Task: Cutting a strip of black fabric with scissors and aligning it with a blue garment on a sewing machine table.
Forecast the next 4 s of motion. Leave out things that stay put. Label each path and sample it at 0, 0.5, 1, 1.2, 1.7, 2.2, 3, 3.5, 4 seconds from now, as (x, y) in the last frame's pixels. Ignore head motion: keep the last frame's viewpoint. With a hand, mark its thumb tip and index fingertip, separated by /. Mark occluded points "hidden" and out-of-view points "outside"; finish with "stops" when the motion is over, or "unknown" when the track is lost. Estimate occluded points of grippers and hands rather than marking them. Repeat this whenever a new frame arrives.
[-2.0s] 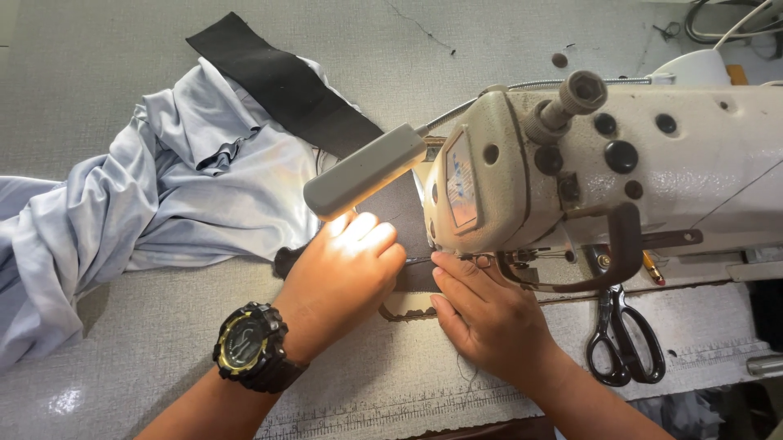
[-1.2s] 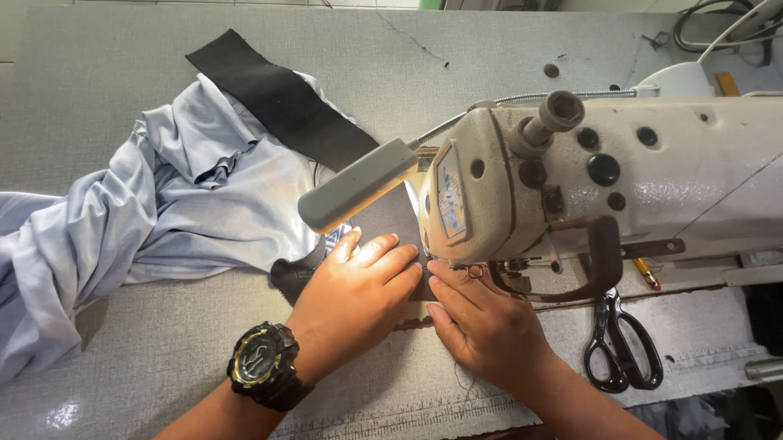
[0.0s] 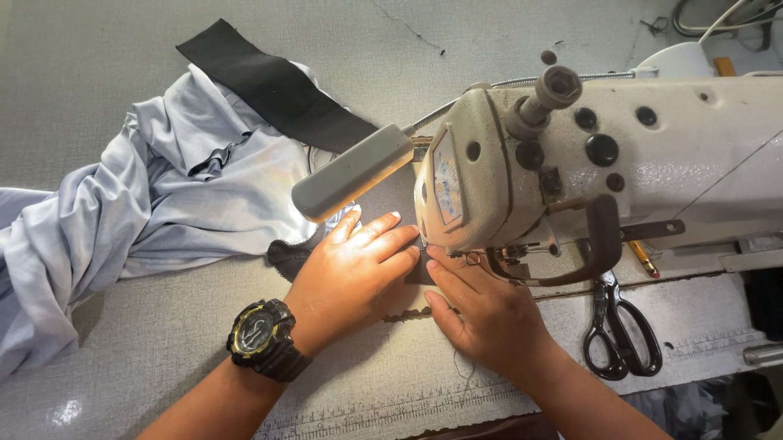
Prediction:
left hand: (397, 273)/(411, 258) (399, 270)/(413, 256) (397, 274)/(414, 256) (397, 272)/(414, 256) (402, 269)/(416, 259) (391, 267)/(396, 273) (393, 275)/(401, 261) (393, 274)/(401, 261) (393, 266)/(405, 248)

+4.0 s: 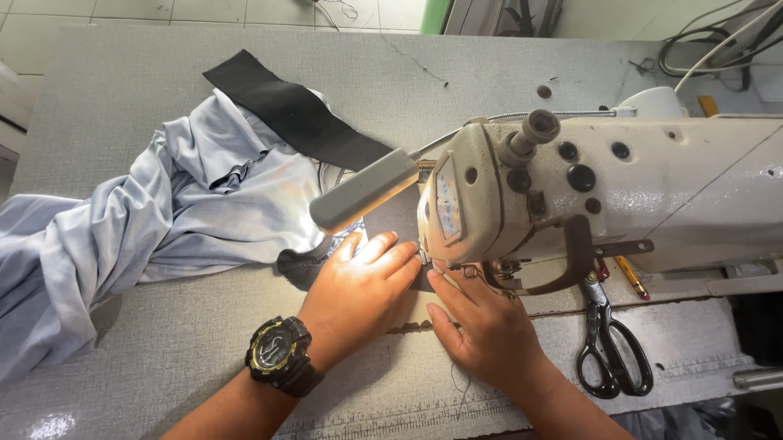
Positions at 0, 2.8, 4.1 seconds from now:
black fabric strip: (356, 154) (328, 255) (329, 263)
light blue garment: (166, 215) (145, 293) (155, 294)
black-handled scissors: (601, 321) (601, 321) (468, 427)
left hand: (403, 281)/(414, 264) (410, 427)/(384, 370) (391, 403)/(389, 401)
right hand: (433, 307)/(433, 274) (633, 367)/(629, 336) outside

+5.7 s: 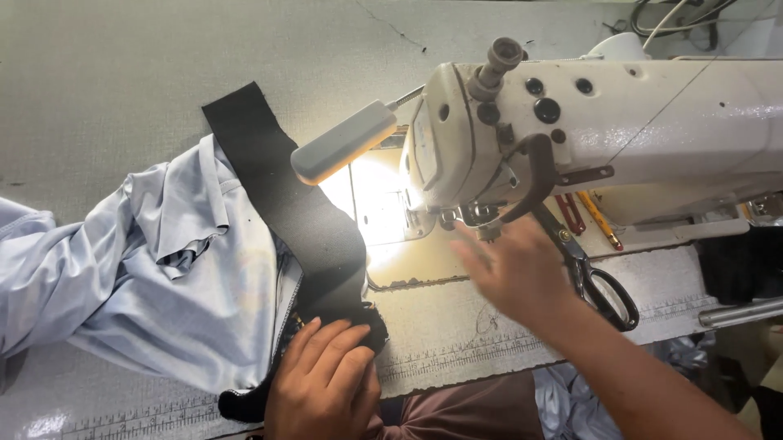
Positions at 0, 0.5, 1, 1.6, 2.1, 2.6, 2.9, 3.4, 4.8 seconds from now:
black fabric strip: (312, 224) (312, 227) (311, 241) (316, 241) stops
left hand: (368, 354)/(369, 356) (367, 359)/(369, 360) (379, 405)/(374, 408) (377, 399)/(382, 387) (374, 386)/(377, 377) (375, 382)/(376, 373) (386, 401)/(372, 379) (341, 394)/(342, 401) (382, 384)/(379, 373)
right hand: (458, 247)/(467, 233) (436, 268)/(429, 270) (413, 346)/(390, 344) (428, 359)/(407, 356) (421, 379)/(399, 371) (411, 368)/(401, 355) (411, 375)/(399, 373) stops

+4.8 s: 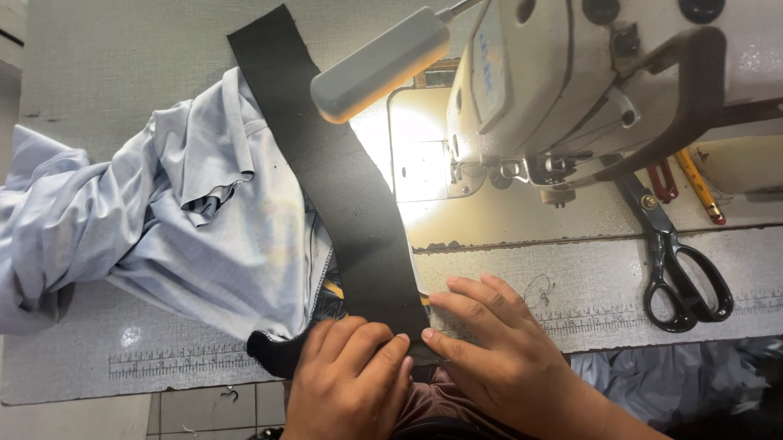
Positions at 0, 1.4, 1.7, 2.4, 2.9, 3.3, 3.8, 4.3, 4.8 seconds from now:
left hand: (407, 351)/(405, 339) (409, 347)/(413, 337) (408, 348)/(414, 339) (384, 337)/(386, 336) (397, 356)/(409, 343) (407, 350)/(413, 345) (405, 350)/(416, 348) (411, 350)/(412, 340) (414, 343)/(406, 338)
right hand: (444, 349)/(429, 340) (455, 317)/(436, 300) (449, 291)/(419, 283) (423, 288)/(417, 298) (431, 285)/(433, 301) (444, 292)/(430, 297) (455, 341)/(435, 343) (463, 342)/(436, 341) (453, 364)/(442, 352)

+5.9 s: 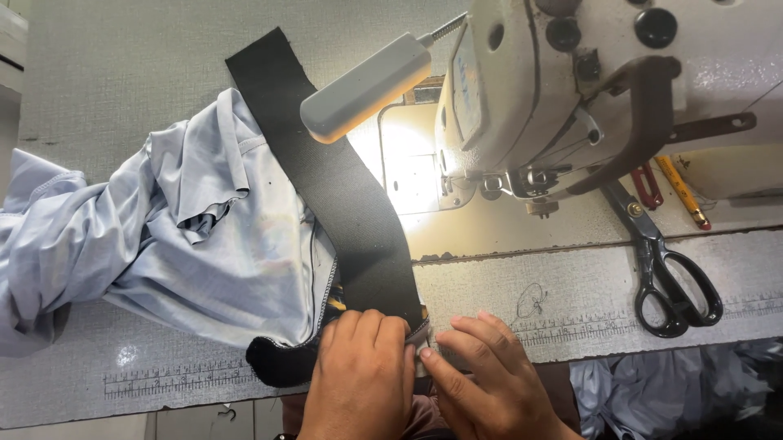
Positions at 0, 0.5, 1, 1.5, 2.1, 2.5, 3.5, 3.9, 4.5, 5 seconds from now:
black fabric strip: (345, 193) (344, 192) (342, 196) (339, 197) (338, 202) (340, 198) (345, 201) (347, 197) (327, 183) (341, 187)
left hand: (409, 349)/(398, 349) (401, 340)/(396, 353) (405, 351)/(399, 352) (403, 352)/(398, 349) (390, 367)/(397, 358) (414, 350)/(402, 360) (409, 350)/(417, 356) (420, 362)/(425, 351) outside outside
right hand: (446, 378)/(426, 359) (444, 375)/(428, 360) (447, 347)/(437, 327) (436, 312)/(413, 303) (431, 316)/(415, 306) (433, 351)/(425, 351) (430, 334)/(427, 344) (428, 341)/(427, 341) (415, 333)/(409, 328) (435, 332)/(426, 328)

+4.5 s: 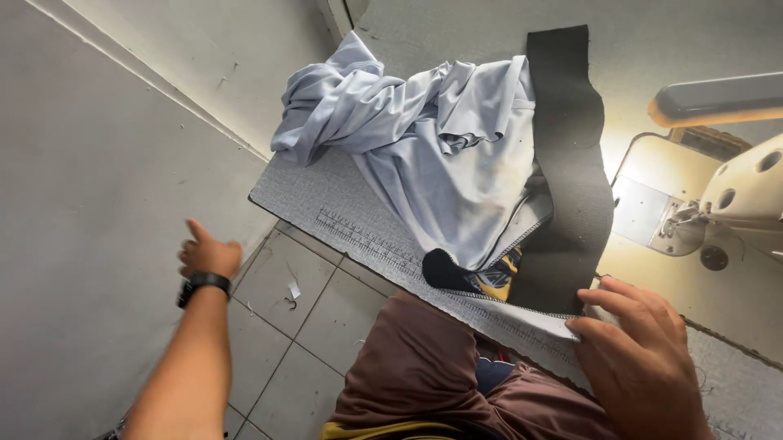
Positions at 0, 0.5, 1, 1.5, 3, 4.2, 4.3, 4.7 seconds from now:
black fabric strip: (573, 171) (576, 181) (580, 176) (580, 173) (605, 177) stops
left hand: (229, 243)/(186, 219) (107, 215)/(46, 180) (287, 283)/(277, 259) (345, 318)/(345, 300) (594, 325)/(598, 335) (597, 340)/(598, 342) (600, 349)/(597, 345) (602, 371)/(598, 352)
right hand: (579, 336)/(577, 328) (599, 347)/(592, 339) (595, 334)/(590, 331) (598, 333)/(591, 329) (617, 328)/(604, 339) (626, 333)/(607, 329) (630, 329)/(617, 322) (642, 313)/(635, 308)

